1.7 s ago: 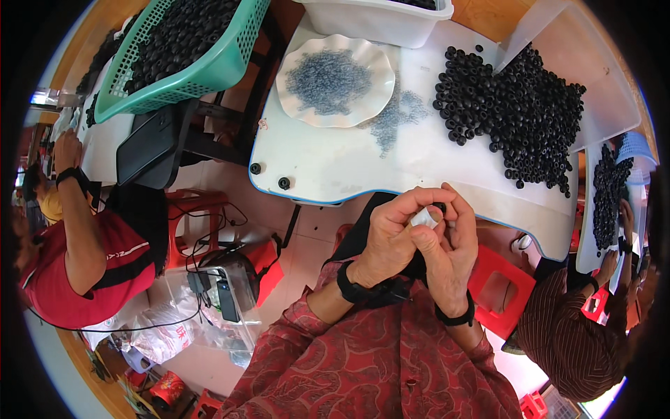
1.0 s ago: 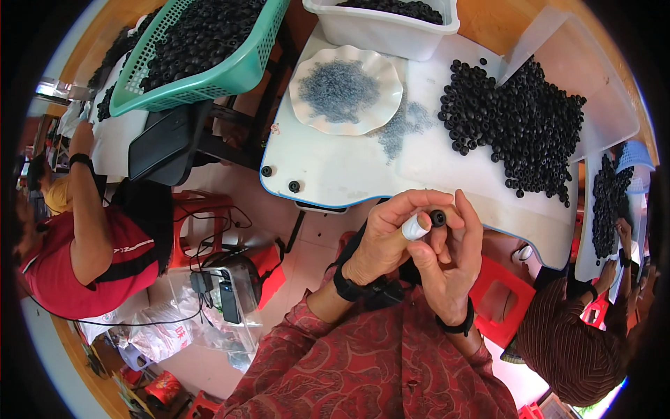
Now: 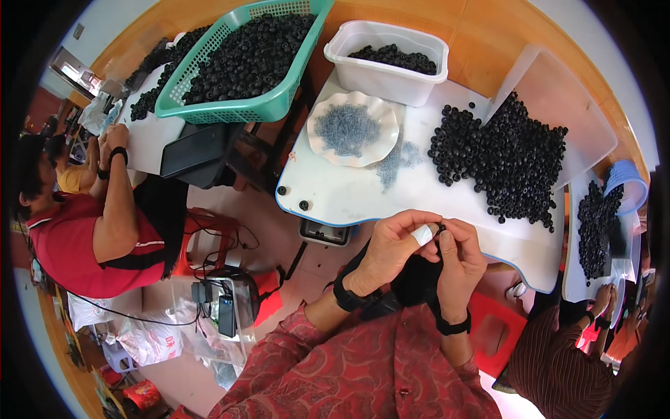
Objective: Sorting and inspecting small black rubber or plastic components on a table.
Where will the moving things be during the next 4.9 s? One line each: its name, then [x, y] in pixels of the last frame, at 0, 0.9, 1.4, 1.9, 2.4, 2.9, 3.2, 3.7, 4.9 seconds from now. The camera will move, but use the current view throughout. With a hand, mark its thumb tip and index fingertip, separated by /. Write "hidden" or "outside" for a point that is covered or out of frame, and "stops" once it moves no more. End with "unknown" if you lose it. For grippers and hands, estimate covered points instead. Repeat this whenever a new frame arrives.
left hand: [430, 228]/[438, 218] [401, 74]/[407, 74] [395, 203]/[403, 198] [393, 208]/[401, 203] [394, 210]/[402, 203] [393, 210]/[401, 203] [393, 210]/[402, 203] [394, 212]/[403, 205] [453, 222]/[448, 203]
right hand: [446, 235]/[446, 223] [456, 244]/[455, 240] [444, 236]/[443, 232] [482, 207]/[487, 183] [476, 202]/[474, 181] [458, 206]/[461, 185] [480, 211]/[489, 196] [471, 213]/[485, 191] [475, 213]/[469, 186]

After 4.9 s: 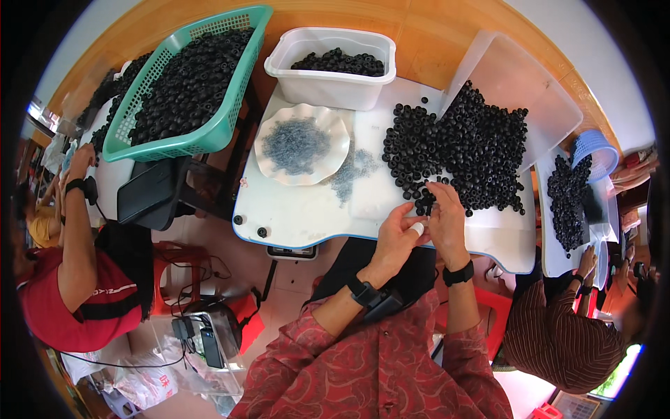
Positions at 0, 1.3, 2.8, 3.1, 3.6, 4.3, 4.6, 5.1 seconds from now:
left hand: [419, 224]/[411, 205] [409, 225]/[406, 207] [397, 237]/[402, 224] [398, 241]/[404, 227] [398, 245]/[404, 233] [389, 238]/[395, 231] [378, 231]/[386, 230] [340, 215]/[339, 202]
right hand: [440, 211]/[431, 185] [438, 200]/[431, 178] [450, 209]/[450, 200] [447, 208]/[446, 197] [449, 202]/[450, 195] [399, 241]/[399, 230] [391, 236]/[390, 227] [380, 231]/[378, 225]

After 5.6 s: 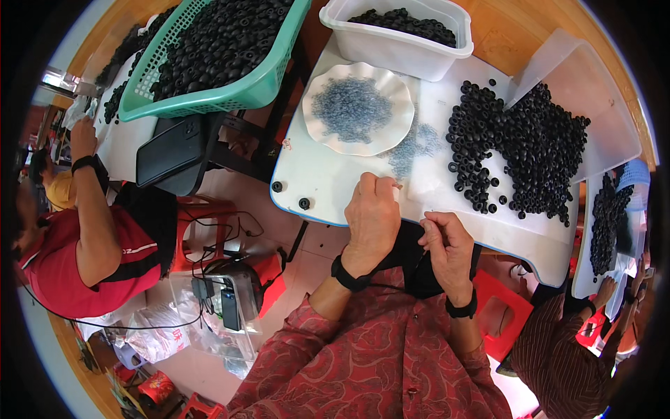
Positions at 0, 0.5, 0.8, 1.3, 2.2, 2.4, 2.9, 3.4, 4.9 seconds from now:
black round plastic component: hidden hidden hidden hidden hidden hidden hidden [451, 197] [447, 230]
tiny translucent ring: hidden [421, 209] [435, 214] [448, 228] hidden hidden hidden hidden hidden
left hand: [390, 190]/[393, 181] [412, 204]/[419, 208] [427, 221]/[430, 220] [440, 220]/[443, 220] [448, 201]/[460, 188] [450, 198]/[453, 190] [449, 193]/[453, 186] [447, 203]/[456, 188] [442, 236]/[451, 222]
right hand: [428, 225]/[428, 217] [433, 225]/[432, 215] [440, 228]/[440, 218] [454, 234]/[456, 228] [473, 236]/[475, 230] [473, 235]/[473, 230] [468, 236]/[468, 231] [467, 237]/[469, 232] [456, 237]/[457, 231]

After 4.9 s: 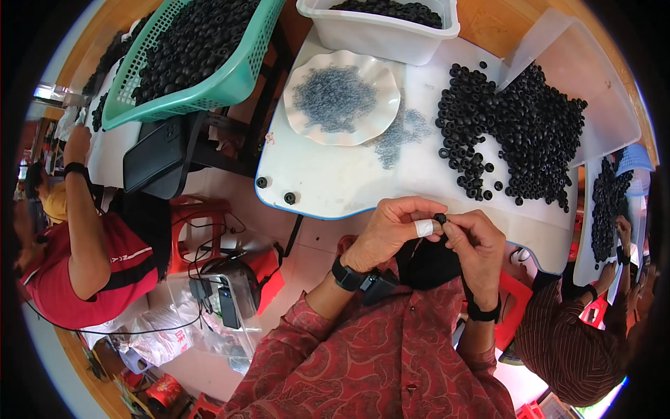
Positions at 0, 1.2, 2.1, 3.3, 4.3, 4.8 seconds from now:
left hand: [435, 226]/[443, 210] [436, 229]/[445, 211] [425, 213]/[437, 198] [431, 219]/[445, 204] [431, 215]/[443, 196] [431, 215]/[444, 198]
right hand: [449, 227]/[450, 220] [452, 223]/[450, 219] [456, 222]/[450, 205] stops

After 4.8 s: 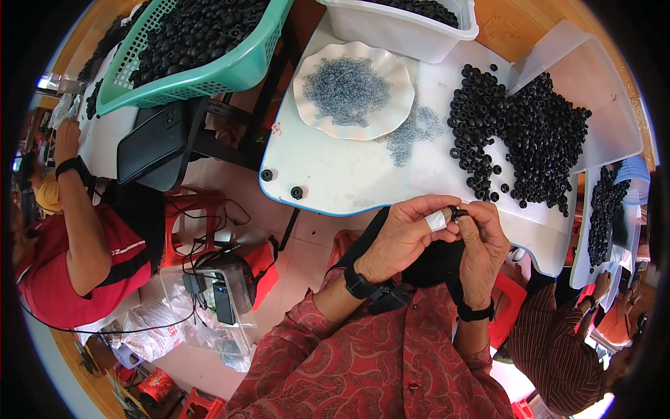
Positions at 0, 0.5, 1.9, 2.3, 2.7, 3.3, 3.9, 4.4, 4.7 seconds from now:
black round plastic component: [452, 212] [451, 214] hidden hidden hidden hidden hidden [440, 223] [440, 223]
left hand: [443, 215]/[455, 198] [441, 216]/[454, 200] [444, 225]/[448, 209] [443, 222]/[446, 210] [444, 225]/[445, 210] [437, 218]/[443, 207] [436, 226]/[445, 202] stops
right hand: [463, 216]/[463, 208] [461, 219]/[463, 211] [449, 231]/[452, 223] [444, 231]/[450, 221] [443, 232]/[450, 223] [442, 228]/[446, 220] [425, 229]/[443, 199] [417, 237]/[450, 195] [421, 232]/[447, 196]

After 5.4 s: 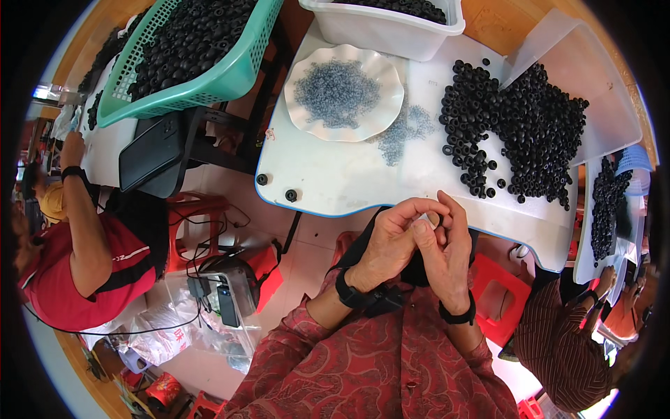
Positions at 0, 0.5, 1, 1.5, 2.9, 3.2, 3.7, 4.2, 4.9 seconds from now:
left hand: [433, 223]/[445, 208] [431, 223]/[441, 211] [419, 215]/[434, 208] [418, 211]/[424, 212] [424, 218]/[433, 202] [415, 209]/[426, 197] [420, 214]/[432, 202] stops
right hand: [420, 224]/[440, 195] [417, 225]/[436, 196] [410, 236]/[447, 193] [429, 227]/[432, 209] [444, 222]/[441, 211] [442, 208]/[440, 200] [488, 28]/[475, 25] [502, 193]/[505, 182] [483, 199]/[491, 183]

